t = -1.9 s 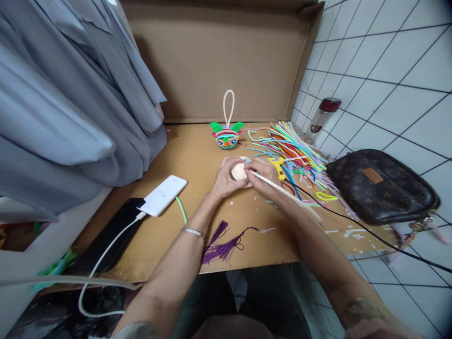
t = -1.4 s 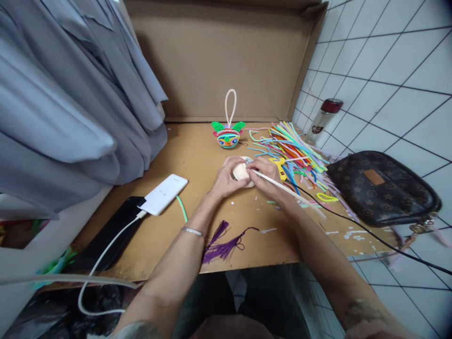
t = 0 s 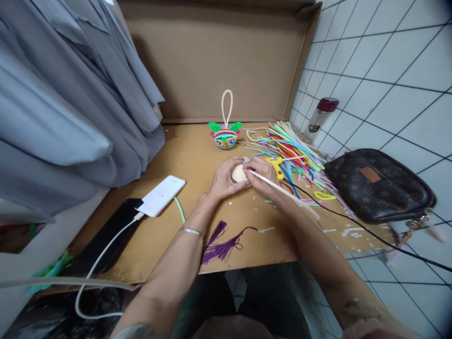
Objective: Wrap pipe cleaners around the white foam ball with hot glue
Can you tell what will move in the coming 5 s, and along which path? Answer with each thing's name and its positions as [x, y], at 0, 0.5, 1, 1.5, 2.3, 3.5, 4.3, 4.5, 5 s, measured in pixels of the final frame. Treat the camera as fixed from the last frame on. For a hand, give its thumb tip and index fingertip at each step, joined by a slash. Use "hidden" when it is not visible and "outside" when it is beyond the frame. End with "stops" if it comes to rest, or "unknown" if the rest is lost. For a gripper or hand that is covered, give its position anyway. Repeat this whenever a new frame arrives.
white foam ball: [239, 173] [240, 173] [240, 174] [240, 173] [230, 165] [239, 172] stops
cream pipe cleaner: [278, 188] [277, 185] [278, 185] [276, 180] [212, 133] [254, 159] [260, 175] [260, 171] [258, 171]
yellow hot glue gun: [277, 167] [277, 167] [277, 167] [277, 167] [277, 167] [261, 151] stops
left hand: [251, 184]/[245, 164] [251, 183]/[242, 163] [252, 187]/[244, 164] [249, 184]/[241, 162] [232, 165]/[218, 156] [239, 180]/[231, 160] stops
right hand: [245, 170]/[242, 174] [247, 170]/[242, 173] [247, 169]/[243, 172] [247, 169]/[244, 167] [282, 156]/[280, 158] [256, 159]/[265, 159] [258, 159]/[266, 159] stops

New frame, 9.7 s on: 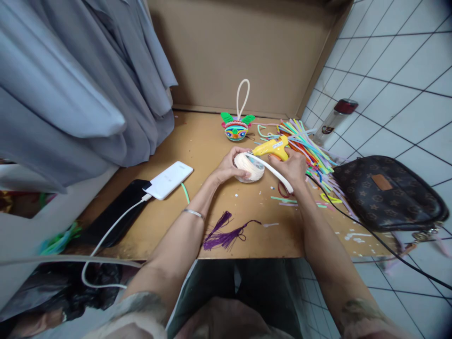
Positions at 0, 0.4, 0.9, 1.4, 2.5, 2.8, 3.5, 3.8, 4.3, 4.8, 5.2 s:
cream pipe cleaner: [273, 169] [271, 167] [273, 170] [264, 158] [296, 158] [297, 160] [295, 165] [295, 165] [289, 174] [288, 181] [286, 182]
yellow hot glue gun: [276, 148] [276, 147] [279, 147] [283, 158] [291, 165] stops
left hand: [250, 177]/[247, 153] [250, 177]/[246, 153] [250, 177]/[246, 153] [247, 172]/[242, 152] [253, 179]/[250, 156] [252, 179]/[250, 155] [252, 179]/[250, 155] [252, 179]/[250, 155] [251, 169]/[249, 155] [248, 160]/[246, 157] [246, 155]/[245, 157]

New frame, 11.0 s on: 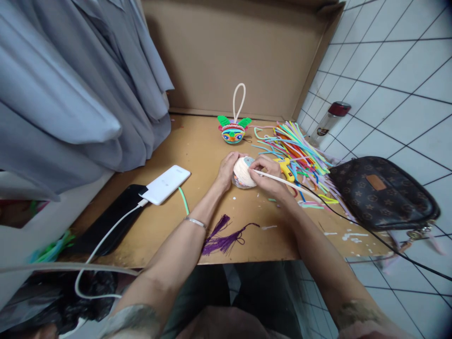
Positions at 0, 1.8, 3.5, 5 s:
white foam ball: [244, 172] [248, 171] [245, 167] [241, 161]
cream pipe cleaner: [285, 182] [285, 178] hidden [231, 171]
right hand: [251, 171]/[252, 173] [254, 169]/[254, 170] [246, 170]/[248, 156] [285, 170]/[282, 174]

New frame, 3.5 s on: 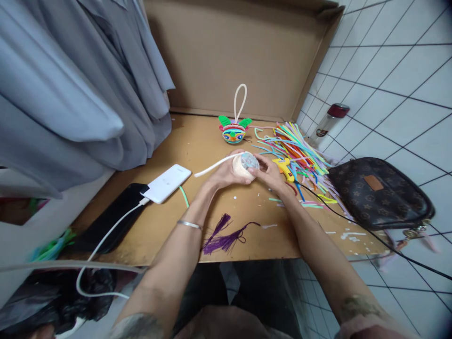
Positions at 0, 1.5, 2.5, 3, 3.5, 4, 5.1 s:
white foam ball: [246, 167] [242, 161] [240, 160] [236, 157] [238, 159] [245, 162] [244, 163]
cream pipe cleaner: hidden [231, 171] [226, 169] [211, 161] [215, 164] [227, 172] [234, 182]
red-handled scissors: [292, 188] [292, 188] [292, 188] [292, 188] [272, 180] [261, 162] [259, 173]
right hand: [247, 169]/[249, 156] [285, 170]/[282, 174] [287, 174]/[286, 169] [281, 168]/[284, 167] [272, 181]/[273, 178] [258, 162]/[261, 150] [255, 172]/[253, 170]

